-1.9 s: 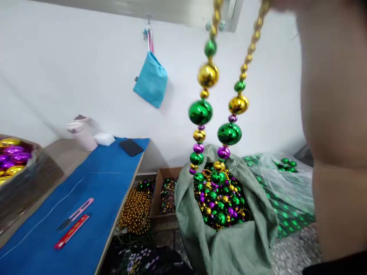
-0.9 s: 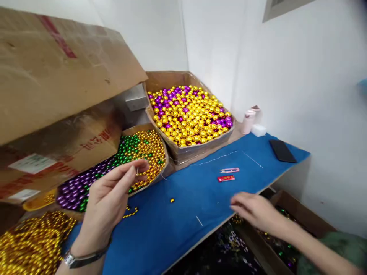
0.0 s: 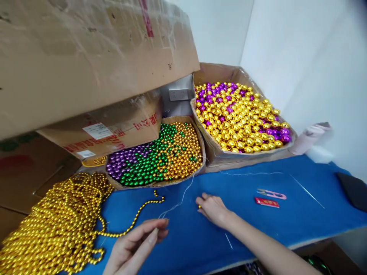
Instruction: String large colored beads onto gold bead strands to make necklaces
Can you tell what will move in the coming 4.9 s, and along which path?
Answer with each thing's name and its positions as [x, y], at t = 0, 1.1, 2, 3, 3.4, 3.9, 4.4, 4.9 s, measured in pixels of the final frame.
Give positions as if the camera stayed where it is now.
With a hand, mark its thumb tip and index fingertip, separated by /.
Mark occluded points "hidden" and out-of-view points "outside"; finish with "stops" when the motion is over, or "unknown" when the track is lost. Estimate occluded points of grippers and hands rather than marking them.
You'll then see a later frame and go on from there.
long gold bead strand: [60, 223] [60, 223] [45, 239] [25, 261] [5, 274] outside outside outside
white thread: [241, 174] [241, 174] [244, 176] [194, 196] [195, 197] [182, 193] [188, 190] [223, 181]
left hand: [156, 232]/[163, 222] outside/[132, 262] [173, 191]/[176, 187] [167, 221]/[165, 223] [163, 220]/[163, 222] [168, 222]/[159, 203] [172, 217]/[170, 200] [178, 216]/[181, 220]
right hand: [203, 212]/[200, 208] [211, 205]/[216, 209] [208, 209]/[212, 214] [185, 235]/[191, 241] [188, 237]/[192, 244] [185, 224]/[175, 213] [179, 220]/[180, 227] [185, 223]/[179, 227]

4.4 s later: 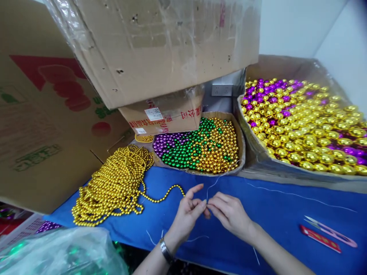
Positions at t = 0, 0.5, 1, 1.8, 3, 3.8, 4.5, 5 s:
long gold bead strand: [113, 187] [113, 186] [112, 186] [113, 188] [121, 189] [120, 192] [107, 192] [112, 193]
white thread: [215, 183] [259, 188] [261, 189] [260, 188] [276, 193] [300, 195] [295, 201] [283, 193]
left hand: [206, 201]/[203, 186] [211, 202]/[213, 207] [210, 203]/[210, 211] [214, 205]/[213, 210] [192, 243]/[189, 238] [245, 235]/[249, 231] [206, 204]/[209, 200] [195, 217]/[198, 217]
right hand: [211, 206]/[210, 213] [216, 212]/[210, 213] [220, 208]/[215, 210] [218, 211]/[212, 206] [239, 190]/[236, 194] [252, 184]/[248, 189] [231, 196]/[218, 197] [297, 217]/[298, 220]

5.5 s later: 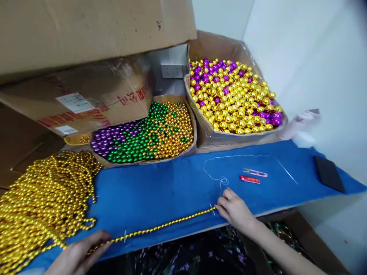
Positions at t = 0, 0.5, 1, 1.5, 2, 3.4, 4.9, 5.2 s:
long gold bead strand: [46, 205] [36, 216] [31, 216] [29, 217] [37, 212] outside outside outside
white thread: [209, 164] [209, 165] [211, 164] [210, 164] [209, 163] [185, 181] [237, 165] [237, 165]
left hand: [111, 244]/[113, 242] [115, 242]/[119, 241] [119, 240]/[122, 241] [120, 240]/[122, 245] [123, 234]/[124, 234] [112, 198]/[111, 205] unknown
right hand: [219, 204]/[220, 208] [217, 207]/[219, 211] [216, 211]/[218, 212] [216, 210]/[217, 211] [216, 205]/[218, 210] [211, 159]/[209, 159] [179, 179]/[176, 179] [172, 183]/[174, 185]

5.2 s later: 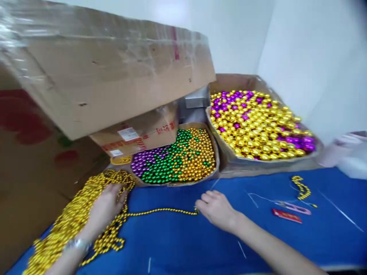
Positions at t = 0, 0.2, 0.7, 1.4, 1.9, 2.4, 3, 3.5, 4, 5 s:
long gold bead strand: [83, 222] [110, 193] [153, 206] [111, 199] [106, 201] [177, 202] stops
short gold bead strand: [301, 188] [301, 188] [301, 188] [301, 188] [301, 188] [301, 188] [301, 188] [294, 187] [291, 186] [291, 186]
pink thread snips: [294, 207] [294, 207] [294, 207] [288, 203] [251, 202] [234, 184] [243, 191] outside outside outside
white thread: [261, 197] [261, 197] [261, 197] [261, 197] [261, 197] [261, 197] [282, 188] [324, 222] [342, 227] [343, 226]
left hand: [131, 196]/[131, 192] [198, 204]/[200, 197] [187, 207]/[186, 210] [182, 201]/[184, 206] [182, 202]/[184, 207] [160, 191]/[160, 187] [191, 196]/[191, 191] [303, 263]/[316, 273] [322, 257]/[321, 267] [322, 257]/[322, 266]
right hand: [198, 206]/[200, 209] [195, 206]/[197, 205] [284, 203]/[283, 199] [296, 207]/[289, 206] [256, 205]/[252, 201] [235, 189]/[235, 185] [242, 195]/[240, 192] outside outside outside

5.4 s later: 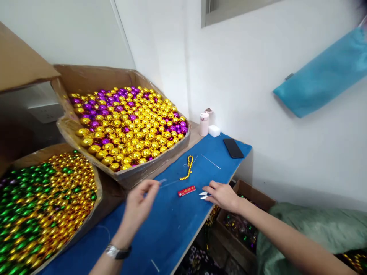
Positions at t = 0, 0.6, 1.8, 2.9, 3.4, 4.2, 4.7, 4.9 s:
short gold bead strand: [189, 168] [167, 180] [167, 181] [167, 181] [167, 180] [158, 191] [168, 168] [182, 170]
long beading needle: [211, 162] [209, 162] [181, 242] [182, 241] [182, 243] [166, 166] [129, 46] [121, 49]
white thread: [169, 183] [68, 230] hidden hidden hidden hidden [58, 194] outside
left hand: [159, 187]/[160, 188] [130, 222]/[134, 222] [140, 237]/[146, 237] [140, 237]/[147, 236] [140, 237]/[147, 235] [116, 195]/[121, 201] [126, 190]/[128, 197] [134, 220]/[138, 223]
right hand: [206, 200]/[204, 192] [211, 165]/[212, 163] [157, 243]/[147, 244] [156, 242]/[147, 242] [155, 244]/[146, 246] [141, 181]/[143, 184] [106, 52]/[115, 64] [126, 60]/[118, 81]

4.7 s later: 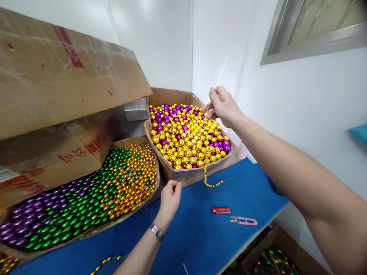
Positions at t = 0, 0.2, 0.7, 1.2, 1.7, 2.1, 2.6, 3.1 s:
short gold bead strand: [206, 177] [220, 183] stops
long beading needle: [218, 82] [212, 84] [176, 186] [147, 212] [149, 212] [162, 199] [174, 194] [168, 195]
white thread: [187, 168] [187, 183] [185, 226] [186, 197] [187, 195] [191, 189] stops
green bead: hidden hidden hidden [116, 197] [125, 195] [171, 203] [182, 200] [178, 201]
left hand: [180, 183]/[180, 189] [178, 211]/[180, 216] [105, 214]/[108, 213] [114, 194]/[121, 192] [123, 192]/[126, 192] [148, 164]/[152, 162] [182, 169]/[180, 165] [146, 174]/[148, 168]
right hand: [209, 87]/[206, 93] [221, 93]/[202, 103] [179, 195]/[175, 199] [161, 221]/[159, 230] [162, 218]/[160, 227] [174, 205]/[170, 211] [185, 202]/[182, 208] [184, 206]/[178, 207]

